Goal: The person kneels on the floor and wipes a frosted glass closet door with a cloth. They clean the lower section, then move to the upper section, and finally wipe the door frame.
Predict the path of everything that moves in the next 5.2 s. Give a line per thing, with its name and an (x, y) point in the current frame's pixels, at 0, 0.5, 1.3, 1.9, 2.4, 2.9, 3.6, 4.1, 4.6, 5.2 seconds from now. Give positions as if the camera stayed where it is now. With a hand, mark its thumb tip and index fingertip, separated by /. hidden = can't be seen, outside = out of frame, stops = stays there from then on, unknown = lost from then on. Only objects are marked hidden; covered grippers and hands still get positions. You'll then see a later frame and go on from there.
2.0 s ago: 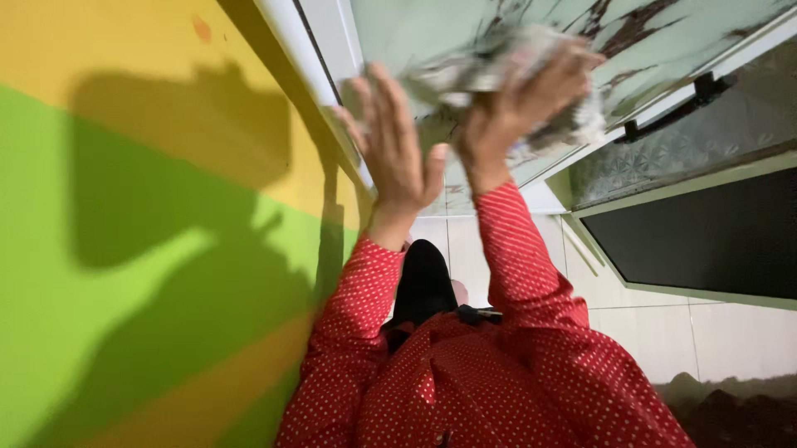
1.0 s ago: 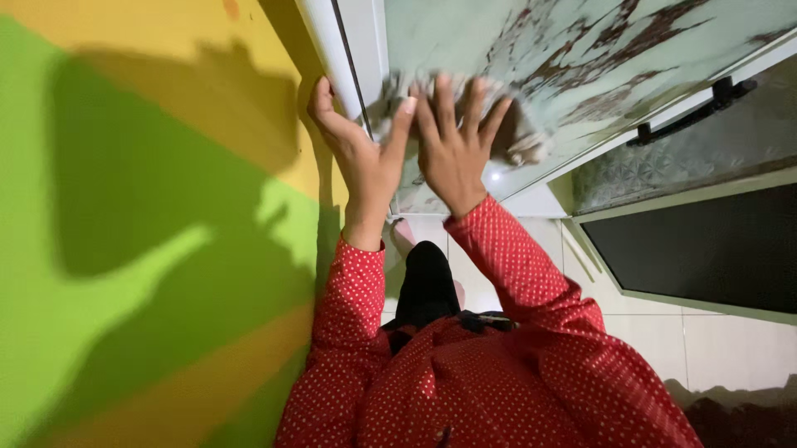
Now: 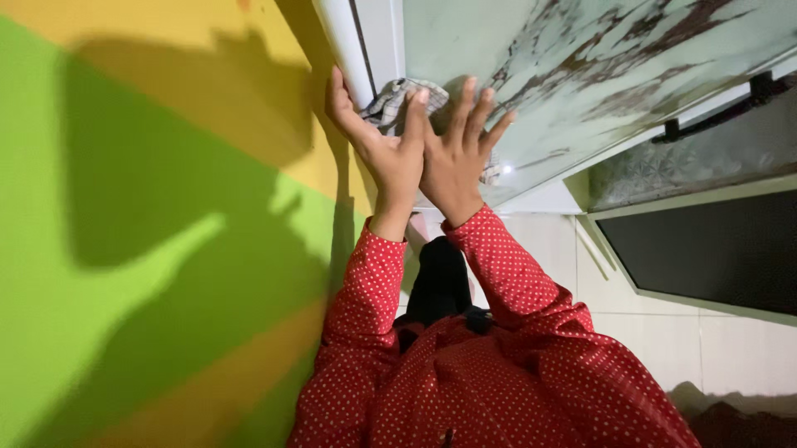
checkered cleaning cloth: (423, 118) (421, 121) (416, 119) (418, 117) (445, 118) (447, 122) (444, 110) (502, 139) (469, 130) (470, 130)
left hand: (423, 95)/(334, 73) (426, 99)/(332, 79) (421, 94)/(328, 78) (427, 94)/(323, 73) (438, 91)/(327, 72) (440, 93)/(330, 72) (443, 88)/(329, 65) (454, 99)/(338, 66) (412, 87)/(343, 63) (410, 96)/(345, 60)
right hand: (415, 122)/(420, 88) (412, 127)/(421, 92) (408, 125)/(412, 86) (414, 133)/(418, 98) (417, 133)/(426, 106) (415, 134)/(429, 105) (427, 127)/(435, 99) (484, 132)/(544, 117) (437, 127)/(473, 97) (431, 125)/(433, 92)

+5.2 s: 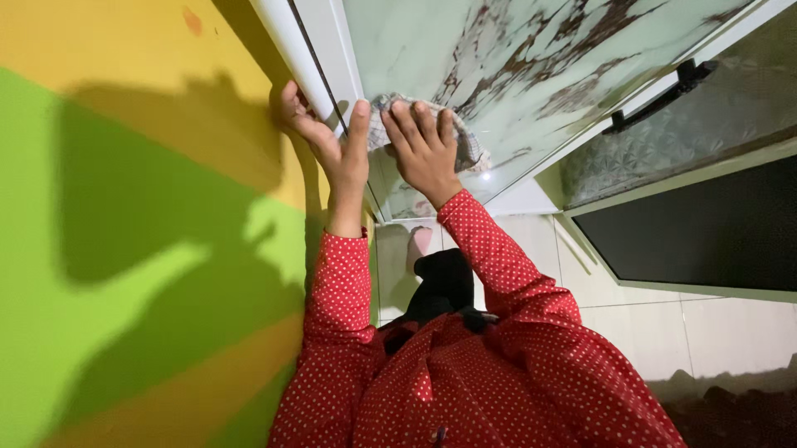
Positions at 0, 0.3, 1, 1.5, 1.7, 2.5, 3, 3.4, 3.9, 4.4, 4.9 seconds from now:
checkered cleaning cloth: (423, 132) (422, 130) (411, 115) (409, 117) (410, 123) (392, 124) (389, 126) (411, 139) (400, 117) (533, 110) (595, 93)
left hand: (358, 107)/(296, 85) (356, 104)/(295, 82) (385, 100)/(292, 81) (388, 90)/(294, 83) (387, 91)/(296, 82) (384, 93)/(294, 90) (383, 98)/(299, 94) (397, 113)/(307, 97) (370, 117)/(305, 98) (405, 103)/(298, 107) (396, 101)/(311, 84)
right hand: (387, 133)/(383, 103) (394, 124)/(392, 91) (397, 116)/(395, 84) (389, 122)/(396, 88) (387, 126)/(393, 92) (378, 129)/(390, 91) (375, 133)/(388, 98) (408, 144)/(433, 112) (393, 123)/(426, 80) (522, 114)/(586, 103) (595, 98)/(665, 99)

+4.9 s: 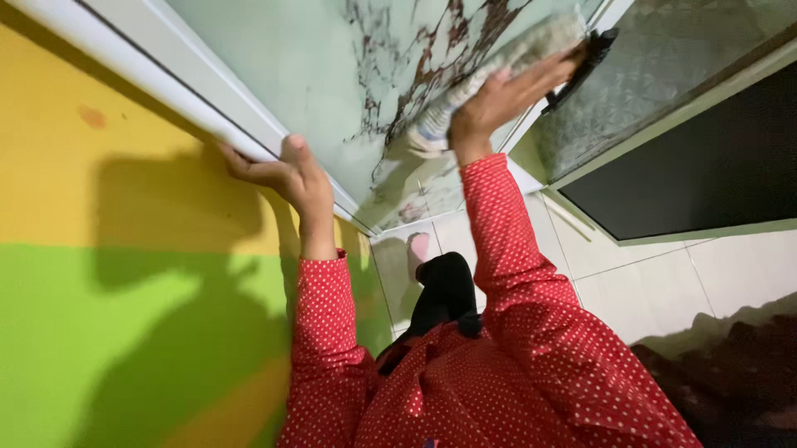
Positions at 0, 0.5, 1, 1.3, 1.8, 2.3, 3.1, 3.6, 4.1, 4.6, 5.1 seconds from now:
checkered cleaning cloth: (492, 81) (454, 69) (485, 97) (400, 119) (330, 106) (275, 116) (348, 138) (379, 133) (399, 139) (417, 158) (399, 158)
left hand: (295, 140)/(218, 145) (291, 138)/(211, 138) (307, 139)/(226, 135) (310, 133)/(230, 129) (282, 151)/(232, 131) (255, 184)/(238, 154) (264, 175)/(228, 163) (312, 178)/(257, 181) (319, 178)/(259, 182) (311, 179)/(265, 180) (305, 182)/(261, 176)
right hand: (492, 86)/(557, 70) (438, 82)/(487, 46) (475, 81)/(531, 59) (398, 115)/(416, 77) (341, 115)/(350, 76) (279, 140)/(267, 99) (342, 144)/(341, 117) (368, 143)/(379, 118) (388, 149)/(406, 126) (399, 156)/(420, 130) (389, 159)/(393, 134)

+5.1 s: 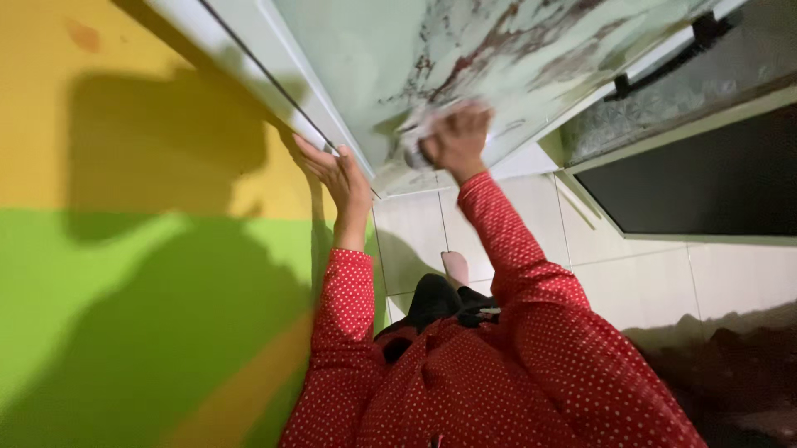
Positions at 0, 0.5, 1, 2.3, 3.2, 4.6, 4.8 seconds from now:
checkered cleaning cloth: (438, 131) (523, 130) (513, 149) (371, 138) (444, 132) (391, 89) (333, 38)
left hand: (342, 148)/(293, 136) (350, 150)/(302, 137) (345, 151)/(295, 143) (296, 177)/(301, 152) (348, 158)/(319, 142) (316, 119)/(269, 122) (310, 118)/(261, 109)
right hand: (426, 130)/(437, 104) (550, 122)/(578, 122) (554, 131)/(569, 130) (347, 151)/(365, 124) (417, 141)/(450, 116) (355, 100)/(374, 57) (300, 46)/outside

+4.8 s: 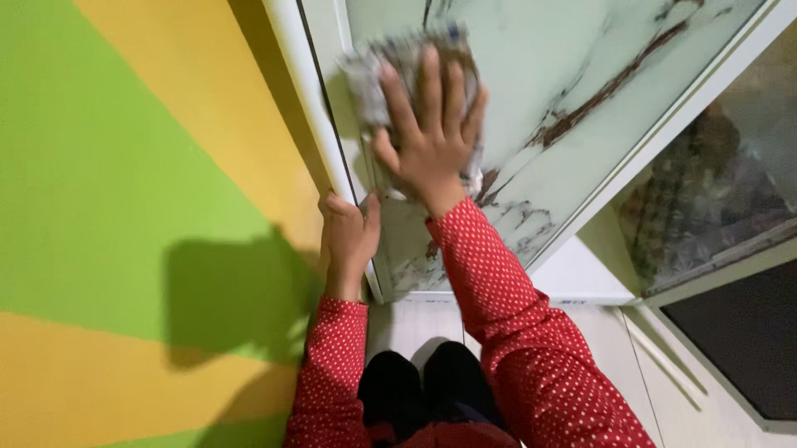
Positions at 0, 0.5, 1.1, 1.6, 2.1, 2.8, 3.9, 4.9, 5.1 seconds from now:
checkered cleaning cloth: (417, 109) (400, 74) (633, 65) (698, 79) (767, 39) (768, 26) (559, 122) (526, 132) (529, 144)
left hand: (378, 192)/(333, 186) (501, 116)/(430, 59) (652, 129)/(677, 66) (596, 115)/(615, 64) (600, 111)/(618, 62) (608, 110)/(621, 62) (533, 166)/(531, 128) (423, 170)/(363, 149) (424, 166)/(360, 150)
right hand: (386, 119)/(392, 66) (376, 96)/(371, 43) (560, 91)/(595, 48) (780, 36)/(760, 30) outside outside (529, 140)/(554, 97) (499, 145)/(528, 108) (493, 159)/(517, 123)

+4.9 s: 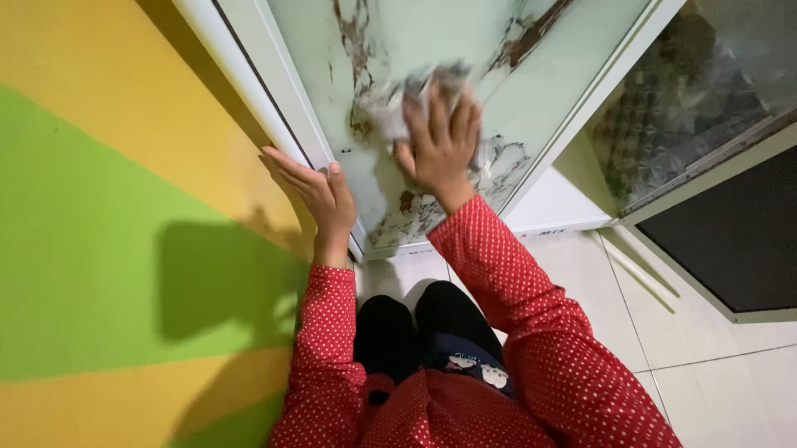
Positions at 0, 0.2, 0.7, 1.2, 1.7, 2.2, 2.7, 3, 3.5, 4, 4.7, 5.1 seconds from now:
checkered cleaning cloth: (426, 118) (432, 129) (424, 119) (420, 121) (418, 120) (418, 122) (417, 131) (467, 143) (436, 153) (444, 128) (437, 140) (435, 142)
left hand: (333, 166)/(271, 152) (332, 162)/(269, 153) (464, 168)/(441, 122) (468, 162)/(434, 114) (464, 161)/(432, 114) (467, 160)/(430, 113) (463, 170)/(430, 121) (451, 189)/(429, 145) (374, 168)/(324, 138) (380, 167)/(333, 138) stops
right hand: (405, 133)/(420, 95) (403, 147)/(414, 110) (416, 132)/(428, 102) (415, 134)/(426, 106) (414, 138)/(424, 108) (410, 135)/(422, 106) (413, 148)/(426, 117) (441, 146)/(471, 111) (409, 160)/(433, 124) (418, 143)/(447, 99) (408, 151)/(434, 107) (408, 155)/(434, 110)

